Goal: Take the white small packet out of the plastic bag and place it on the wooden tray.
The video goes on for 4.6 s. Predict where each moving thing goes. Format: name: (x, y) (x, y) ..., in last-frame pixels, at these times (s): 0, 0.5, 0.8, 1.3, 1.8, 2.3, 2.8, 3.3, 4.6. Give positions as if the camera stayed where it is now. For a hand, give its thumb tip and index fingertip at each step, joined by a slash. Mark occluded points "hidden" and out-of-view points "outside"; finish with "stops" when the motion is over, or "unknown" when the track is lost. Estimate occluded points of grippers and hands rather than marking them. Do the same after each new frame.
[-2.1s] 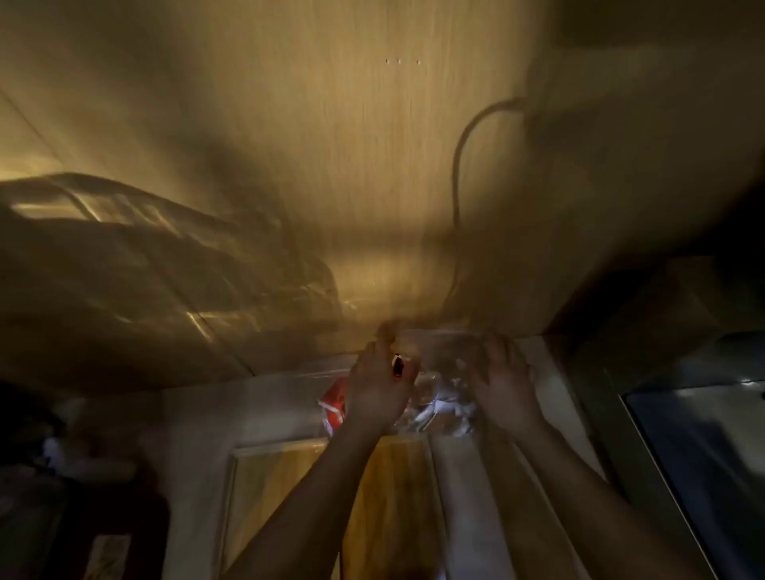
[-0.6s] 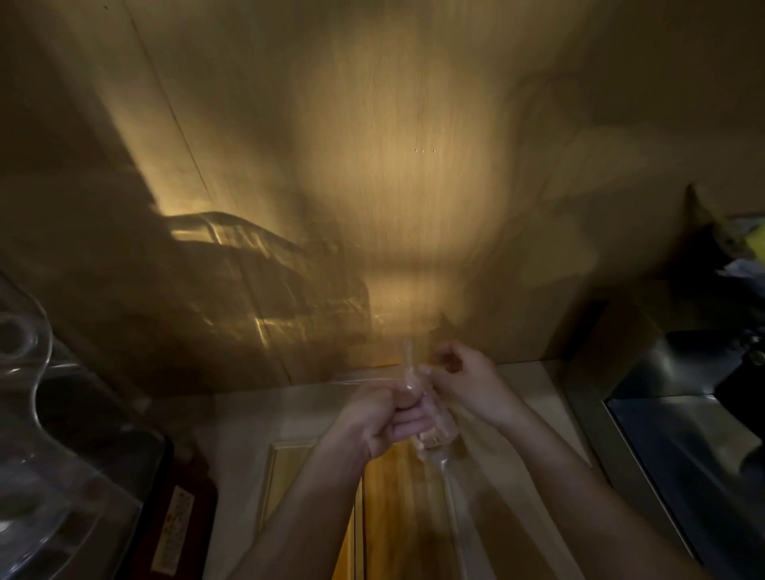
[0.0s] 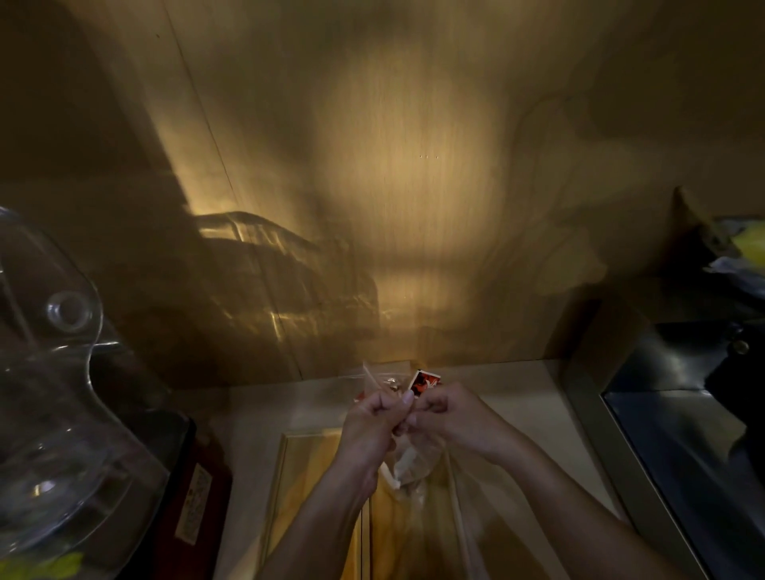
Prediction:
clear plastic zip bag: (409, 445) (411, 462) (407, 477) (409, 486) (391, 510) (404, 505) (418, 573) (401, 525) (404, 511)
bunch of small white packets: (409, 464) (417, 475) (412, 490) (419, 501) (401, 511) (411, 505) outside (425, 555) (409, 487)
left hand: (414, 392)/(409, 415) (410, 426)/(407, 446) (398, 445)/(401, 457) (396, 482)/(400, 467) (344, 454)/(339, 469) (388, 523)/(391, 507) (372, 532)/(363, 547) (412, 577)/(330, 493) (364, 497)/(368, 506)
right hand: (406, 418)/(409, 426) (416, 438)/(417, 446) (405, 444)/(409, 456) (405, 467)/(407, 462) (420, 453)/(445, 478) (409, 467)/(401, 410) (442, 506)/(467, 522) outside/(428, 485) (438, 505)/(442, 510)

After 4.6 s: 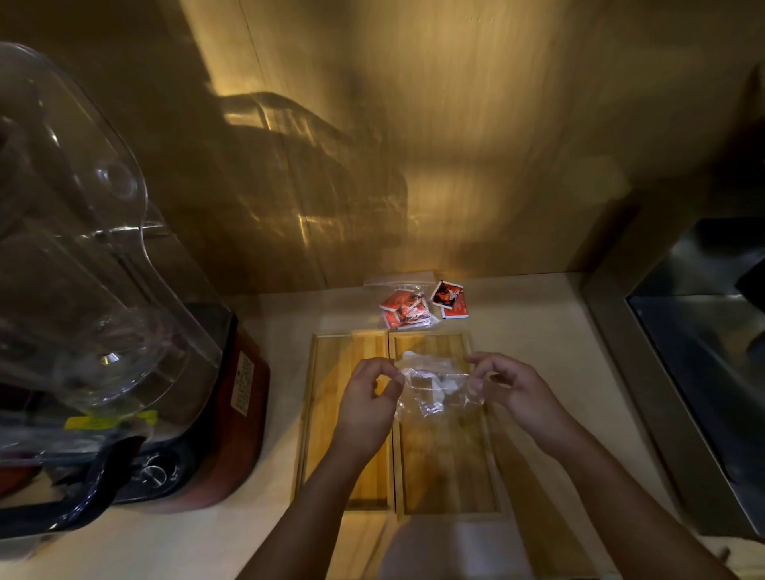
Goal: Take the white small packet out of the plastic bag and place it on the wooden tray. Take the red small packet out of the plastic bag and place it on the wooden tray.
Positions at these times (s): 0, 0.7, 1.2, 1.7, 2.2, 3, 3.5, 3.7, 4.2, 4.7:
clear plastic zip bag: (438, 387) (440, 382) (439, 379) (514, 333) (518, 382) (543, 371) stops
clear plastic zip bag: (403, 300) (403, 300) (403, 300) (403, 300) (403, 300) (408, 298) (409, 300) (411, 294) (409, 299) (377, 337)
bunch of small white packets: (433, 380) (440, 404) (435, 427) (430, 403) stops
bunch of small red packets: (405, 307) (405, 307) (405, 307) (405, 307) (405, 307) (407, 303) (409, 305) (411, 301) (410, 312) (371, 350)
left hand: (401, 375)/(406, 381) (398, 342)/(405, 354) (411, 322)/(414, 337) (499, 305)/(499, 308) (518, 417)/(519, 421) (388, 286)/(378, 270) (393, 279)/(393, 272) (403, 270)/(410, 265) (397, 275)/(406, 273) (372, 283)/(368, 297)
right hand: (469, 383)/(473, 386) (468, 332)/(469, 342) (481, 304)/(485, 321) (558, 314)/(564, 321) (585, 440)/(588, 430) (432, 283)/(429, 271) (420, 268)/(417, 275) (417, 261)/(413, 268) (397, 251)/(403, 234) (366, 306)/(363, 308)

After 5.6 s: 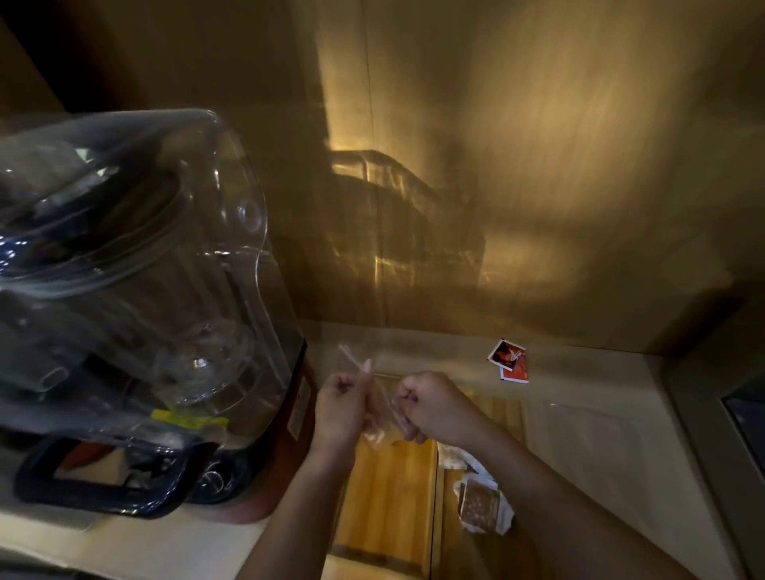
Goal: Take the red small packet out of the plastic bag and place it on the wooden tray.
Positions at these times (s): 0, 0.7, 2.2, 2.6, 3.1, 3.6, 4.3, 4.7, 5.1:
clear plastic zip bag: (378, 407) (365, 419) (373, 468) (373, 457) (378, 446) (372, 455) (378, 441) stops
bunch of small red packets: (379, 428) (373, 438) (377, 474) (370, 450) (370, 463) (381, 474) (383, 489) (392, 482) (393, 438)
left hand: (374, 365)/(374, 387) (373, 408)/(373, 436) (365, 438)/(368, 435) (359, 414)/(330, 388) (363, 451)/(369, 443) (331, 438)/(339, 448) (373, 528)/(339, 463) (355, 485)/(358, 466) (351, 475)/(355, 474)
right hand: (402, 400)/(395, 418) (375, 414)/(377, 429) (373, 431)/(381, 441) (397, 420)/(414, 446) (402, 407)/(396, 397) (413, 421)/(423, 429) (383, 519)/(391, 482) (406, 491)/(402, 478) (415, 487)/(407, 492)

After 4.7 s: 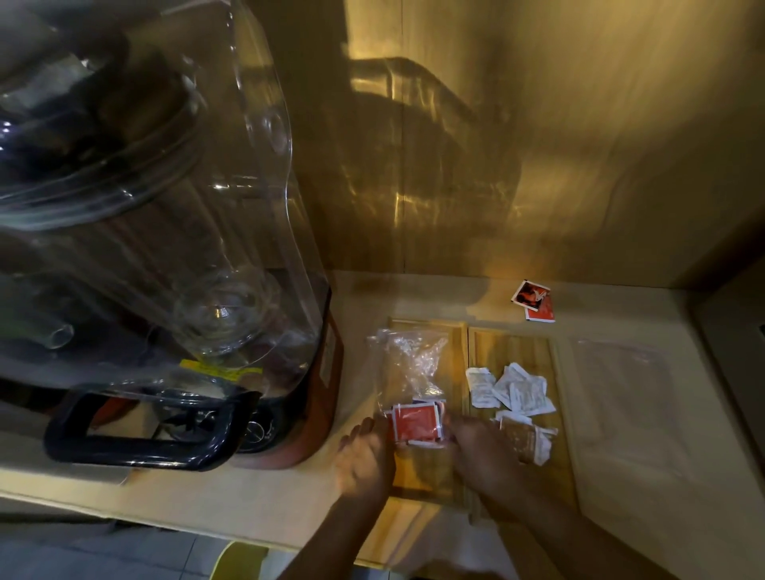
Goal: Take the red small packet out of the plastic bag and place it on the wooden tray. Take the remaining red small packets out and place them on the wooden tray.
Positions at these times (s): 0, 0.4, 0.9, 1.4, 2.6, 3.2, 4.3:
clear plastic zip bag: (414, 385) (416, 385) (421, 386) (423, 386) (456, 323) (508, 357) (592, 392)
bunch of small red packets: (418, 423) (418, 382) (419, 380) (421, 396) (414, 413) stops
left hand: (391, 428)/(391, 410) (389, 418)/(392, 417) (388, 391)/(392, 395) (387, 375)/(385, 387) (423, 296)/(426, 307) (512, 414)/(531, 415) (625, 387)/(620, 397)
right hand: (442, 430)/(436, 418) (455, 426)/(448, 431) (455, 393)/(460, 401) (457, 369)/(459, 373) (506, 311)/(520, 317) (587, 382)/(583, 356) (661, 393)/(680, 402)

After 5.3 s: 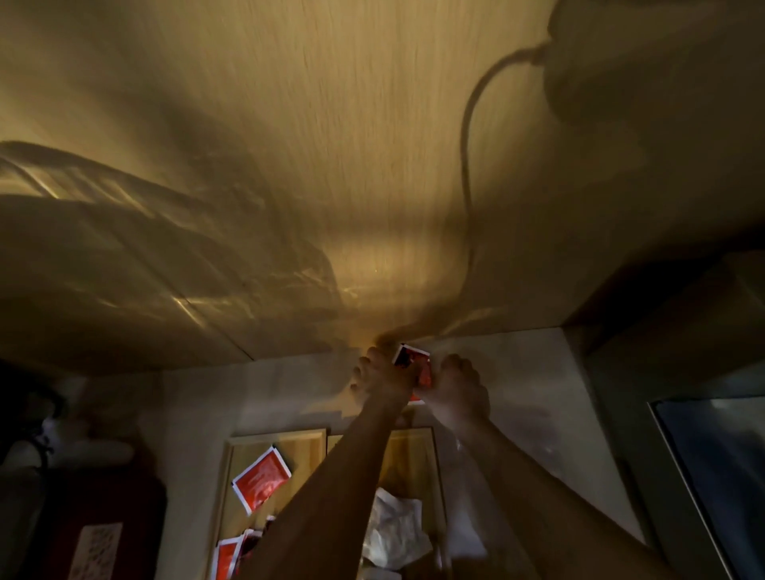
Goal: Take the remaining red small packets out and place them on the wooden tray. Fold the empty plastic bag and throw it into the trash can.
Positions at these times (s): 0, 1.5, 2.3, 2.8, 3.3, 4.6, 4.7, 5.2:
clear plastic zip bag: (520, 448) (520, 448) (520, 448) (520, 448) (520, 448) (515, 518) (510, 494) (478, 496)
clear plastic zip bag: (514, 437) (514, 437) (514, 437) (514, 437) (514, 437) (486, 457) (483, 438) (460, 429)
small red and black packet: (409, 360) (315, 409) outside outside outside stops
small red packet: (421, 379) (401, 383) (269, 566) (260, 578) stops
left hand: (417, 360)/(379, 357) (308, 397)/(304, 420) outside outside (334, 528)/(325, 536) (501, 527)/(502, 521) (500, 522)/(492, 498) (457, 525)/(452, 499)
right hand: (414, 379)/(441, 371) (409, 373)/(412, 396) (267, 570)/(281, 575) (267, 575)/(286, 565) (392, 519)/(398, 506) (548, 523)/(555, 534) (545, 527)/(537, 524) (508, 534)/(495, 513)

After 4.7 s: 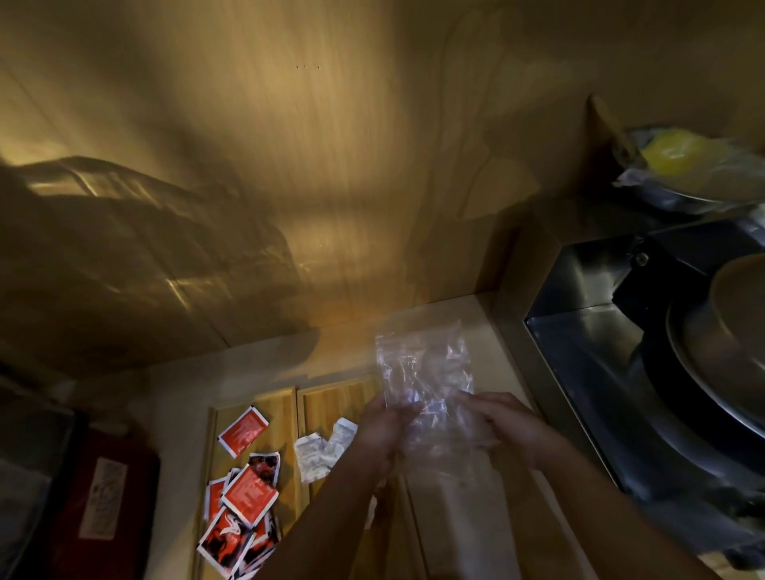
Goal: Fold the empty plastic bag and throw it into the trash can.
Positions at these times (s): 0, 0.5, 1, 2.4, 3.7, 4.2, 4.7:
clear plastic zip bag: (438, 401) (410, 395) (381, 412) (320, 427) outside outside outside
clear plastic zip bag: (424, 383) (400, 374) (382, 400) (320, 416) outside outside outside
left hand: (426, 407)/(421, 397) (390, 401)/(387, 388) (329, 405)/(346, 390) (297, 462)/(300, 434) outside outside outside
right hand: (453, 398)/(456, 413) (421, 392)/(416, 391) (413, 407)/(392, 387) (330, 452)/(333, 413) outside outside outside

